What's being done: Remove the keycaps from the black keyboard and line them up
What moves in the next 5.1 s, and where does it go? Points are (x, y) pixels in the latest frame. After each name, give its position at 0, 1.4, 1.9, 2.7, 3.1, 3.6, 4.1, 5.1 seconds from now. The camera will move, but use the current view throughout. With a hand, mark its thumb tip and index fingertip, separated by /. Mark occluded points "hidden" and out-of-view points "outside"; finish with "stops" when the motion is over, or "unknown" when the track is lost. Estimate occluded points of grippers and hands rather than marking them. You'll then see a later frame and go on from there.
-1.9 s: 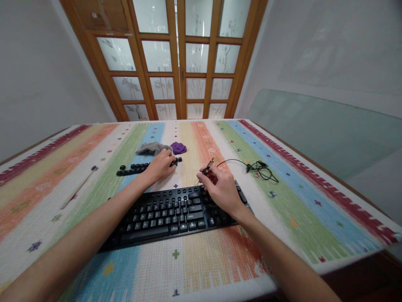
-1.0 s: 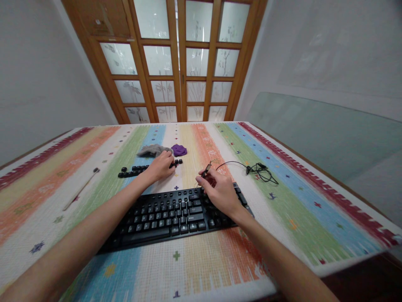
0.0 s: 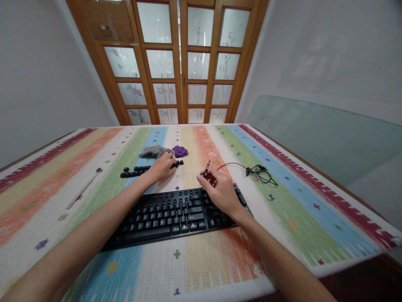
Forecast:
thin dark pen-like prying tool: (207, 169) (199, 195) (195, 187) (182, 180) (186, 169) (187, 167) (190, 165) (188, 155)
wide black keycap: hidden hidden hidden (189, 184) (192, 170) (191, 169) (185, 167) (179, 167)
left hand: (174, 167)/(175, 167) (194, 200)/(190, 200) (195, 200)/(193, 200) (171, 184)/(171, 182) (124, 183)/(126, 184) (120, 186)/(123, 186) stops
right hand: (199, 177)/(200, 179) (199, 200)/(199, 203) (200, 199)/(200, 195) (187, 183)/(179, 180) (188, 173)/(187, 170) (192, 172)/(188, 170) (189, 168)/(187, 168) (183, 158)/(183, 164)

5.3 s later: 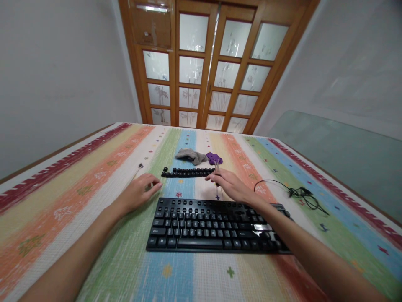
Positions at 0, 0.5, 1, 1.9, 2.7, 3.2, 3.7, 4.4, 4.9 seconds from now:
thin dark pen-like prying tool: (217, 174) (177, 197) (167, 203) (177, 196) (174, 205) (160, 196) (164, 182) (176, 176) (180, 175)
medium-width black keycap: (160, 215) (160, 215) hidden hidden hidden hidden (161, 206) (163, 197) (160, 183)
left hand: (162, 185)/(159, 189) (162, 205)/(164, 199) (159, 215)/(159, 211) (160, 211)/(163, 211) (159, 213)/(156, 212) (156, 214)/(155, 209) (152, 217)/(156, 211) (161, 205)/(160, 203) (159, 189)/(159, 187)
right hand: (212, 176)/(207, 182) (170, 203)/(169, 206) (164, 208)/(160, 211) (167, 208)/(167, 208) (162, 215)/(162, 212) (154, 208)/(159, 209) (156, 193)/(161, 203) (165, 182)/(169, 189) (171, 177)/(172, 182)

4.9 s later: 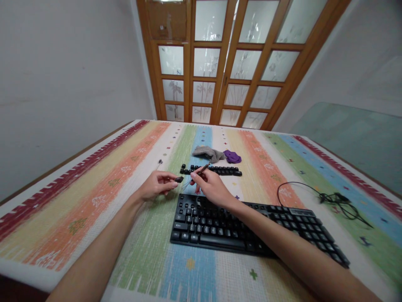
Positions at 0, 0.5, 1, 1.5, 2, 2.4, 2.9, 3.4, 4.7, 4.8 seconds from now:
thin dark pen-like prying tool: (200, 173) (209, 175) (205, 185) (206, 187) (197, 200) (191, 190) (193, 178) (199, 177) (216, 185) (217, 187)
small black keycap: hidden hidden hidden hidden hidden hidden hidden (191, 196) (187, 176) (187, 176)
left hand: (180, 186)/(179, 183) (176, 180)/(176, 178) (179, 179)/(180, 176) (180, 179)/(180, 178) (179, 180)/(179, 174) (175, 180)/(177, 173) (181, 188)/(184, 189) (191, 200)/(190, 196) (186, 179)/(186, 177) (186, 180)/(187, 176)
right hand: (191, 174)/(192, 179) (199, 178)/(199, 181) (197, 194)/(196, 198) (196, 194)/(196, 198) (188, 210)/(189, 212) (183, 201)/(189, 205) (186, 186)/(188, 193) (192, 183)/(193, 188) (208, 192)/(206, 196) (207, 193)/(205, 196)

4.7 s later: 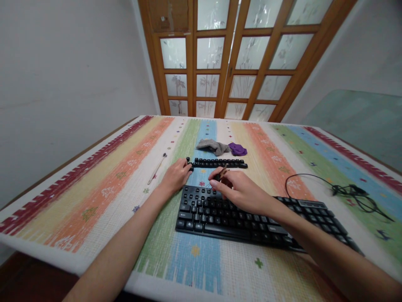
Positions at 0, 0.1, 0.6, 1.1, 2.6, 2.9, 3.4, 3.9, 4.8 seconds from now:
thin dark pen-like prying tool: (220, 175) (221, 177) (223, 178) (219, 188) (202, 180) (202, 180) (206, 175) (219, 172) (217, 172)
left hand: (190, 172)/(191, 170) (190, 172)/(191, 169) (191, 172)/(191, 172) (190, 171)/(191, 169) (191, 181)/(184, 189) (191, 181)/(184, 190) (193, 184)/(186, 190) (206, 199)/(204, 190) (203, 191)/(201, 188)
right hand: (211, 182)/(211, 187) (211, 183)/(209, 187) (212, 186)/(209, 188) (207, 196)/(205, 198) (194, 190)/(197, 195) (196, 189)/(197, 195) (197, 185)/(201, 192) (209, 181)/(210, 186) (209, 181)/(209, 186)

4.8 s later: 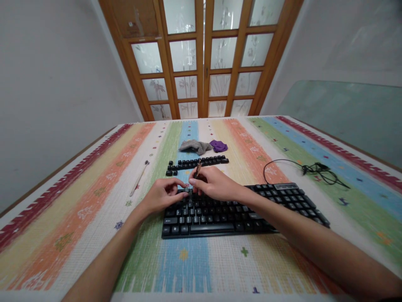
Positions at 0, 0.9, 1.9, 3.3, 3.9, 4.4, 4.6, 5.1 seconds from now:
thin dark pen-like prying tool: (197, 172) (209, 169) (215, 168) (208, 178) (202, 184) (187, 193) (189, 182) (192, 176)
small black keycap: (187, 190) (177, 172) (177, 170) (175, 171) (179, 172) stops
left hand: (186, 193)/(185, 190) (176, 175)/(177, 173) (175, 174)/(177, 172) (173, 174)/(171, 170) (174, 176)/(165, 178) (175, 175)/(166, 178) (175, 174)/(166, 177) (172, 175)/(163, 176)
right hand: (190, 182)/(191, 187) (200, 179)/(201, 182) (206, 179)/(208, 183) (199, 189)/(199, 192) (192, 192)/(194, 200) (179, 202)/(187, 203) (181, 191)/(191, 198) (185, 184)/(193, 194)

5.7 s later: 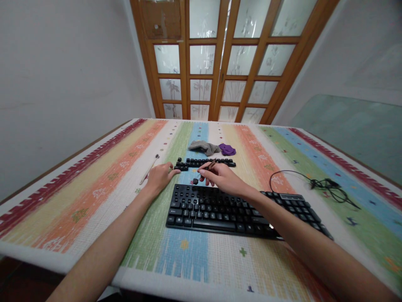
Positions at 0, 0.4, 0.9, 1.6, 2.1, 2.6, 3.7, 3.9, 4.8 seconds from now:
thin dark pen-like prying tool: (208, 166) (207, 167) (202, 170) (208, 168) (225, 181) (226, 184) (214, 182) (200, 191) (202, 178)
small black keycap: (195, 181) (193, 176) (190, 177) (188, 169) stops
left hand: (179, 171)/(172, 170) (191, 177)/(189, 168) (194, 182)/(192, 171) (188, 171)/(188, 170) (189, 169)/(189, 169) (188, 168)/(189, 169) (194, 183)/(195, 182) (194, 183)/(196, 182) (193, 184)/(193, 186)
right hand: (200, 172)/(198, 176) (200, 173)/(195, 171) (199, 174)/(191, 173) (203, 172)/(198, 174) (215, 187)/(210, 189) (216, 190)/(209, 190) (203, 189)/(203, 195) (194, 199)/(197, 202) (195, 187)/(198, 193)

